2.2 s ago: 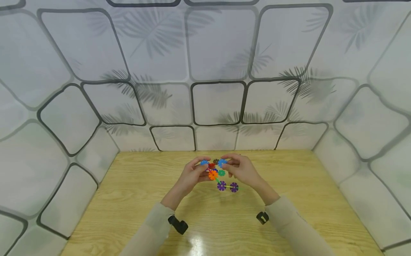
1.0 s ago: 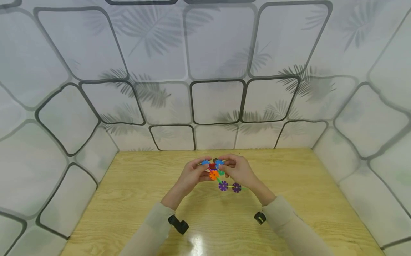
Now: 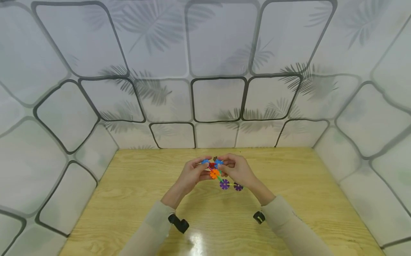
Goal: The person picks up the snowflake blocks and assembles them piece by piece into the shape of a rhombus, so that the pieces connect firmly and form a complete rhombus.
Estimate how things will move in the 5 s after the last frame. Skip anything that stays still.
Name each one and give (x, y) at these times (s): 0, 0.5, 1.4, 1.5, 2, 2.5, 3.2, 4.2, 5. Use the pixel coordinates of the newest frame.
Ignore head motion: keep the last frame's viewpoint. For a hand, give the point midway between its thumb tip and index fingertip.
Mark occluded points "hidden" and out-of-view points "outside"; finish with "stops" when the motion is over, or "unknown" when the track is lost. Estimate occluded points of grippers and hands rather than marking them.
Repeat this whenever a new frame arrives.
right hand: (218, 164) (217, 163) (235, 154) (238, 154) (245, 157) (244, 160) (243, 161) (242, 163) (236, 160)

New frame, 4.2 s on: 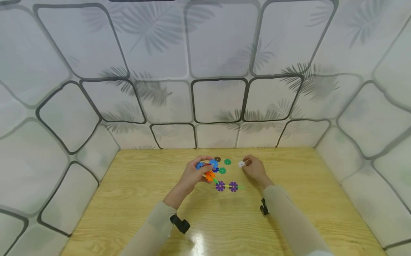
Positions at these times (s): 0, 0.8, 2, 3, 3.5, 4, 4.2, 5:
white snowflake block: (241, 164) (236, 161) (224, 162) (221, 163) (220, 163) (219, 165) stops
right hand: (243, 164) (237, 161) (225, 163) (222, 164) (220, 163) (219, 166) stops

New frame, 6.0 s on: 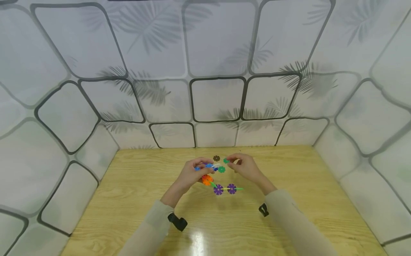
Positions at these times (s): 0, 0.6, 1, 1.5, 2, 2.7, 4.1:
green snowflake block: (222, 169) (222, 169) (222, 169) (221, 169) (224, 170) (224, 165) (220, 160)
right hand: (226, 162) (225, 167) (224, 168) (221, 169) (223, 171) (225, 164) (221, 158)

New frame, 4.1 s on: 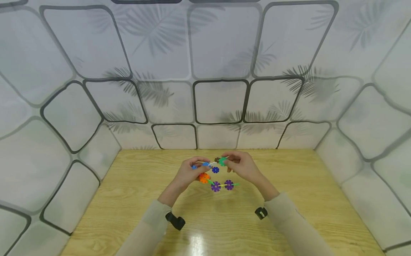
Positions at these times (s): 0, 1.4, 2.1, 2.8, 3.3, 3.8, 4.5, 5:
multicolored snowflake block chain: (205, 179) (206, 178) (207, 178) (208, 183) stops
white snowflake block: (212, 164) (212, 164) (213, 165) (212, 170) (212, 171) (213, 172) (211, 169) (210, 169)
green snowflake block: (223, 161) (219, 163) (219, 164) (218, 167) (217, 168) (217, 168) (216, 167) (215, 166)
left hand: (210, 164) (211, 165) (211, 164) (214, 169) (216, 170) (218, 171) (216, 167) (215, 164)
right hand: (223, 159) (218, 162) (219, 162) (217, 165) (218, 166) (218, 165) (219, 163) (226, 158)

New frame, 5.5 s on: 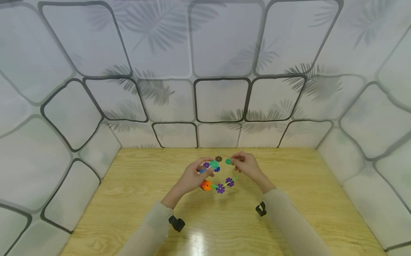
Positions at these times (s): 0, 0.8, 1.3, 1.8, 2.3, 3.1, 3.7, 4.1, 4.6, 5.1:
green snowflake block: (229, 161) (229, 161) (229, 162) (229, 163) (230, 164) (226, 159) (222, 161) (220, 162) stops
right hand: (231, 159) (233, 162) (230, 161) (229, 163) (231, 164) (227, 160) (223, 162) (221, 163) stops

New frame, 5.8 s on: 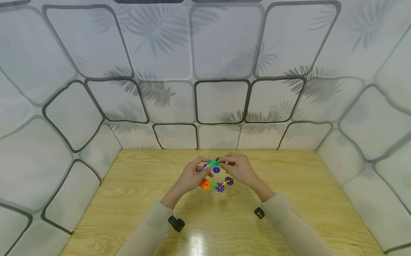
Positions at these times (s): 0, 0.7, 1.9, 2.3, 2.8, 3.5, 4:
green snowflake block: (212, 164) (212, 164) (208, 165) (206, 165) stops
right hand: (217, 164) (216, 164) (223, 160) (224, 158) (224, 158) (222, 160) (220, 159)

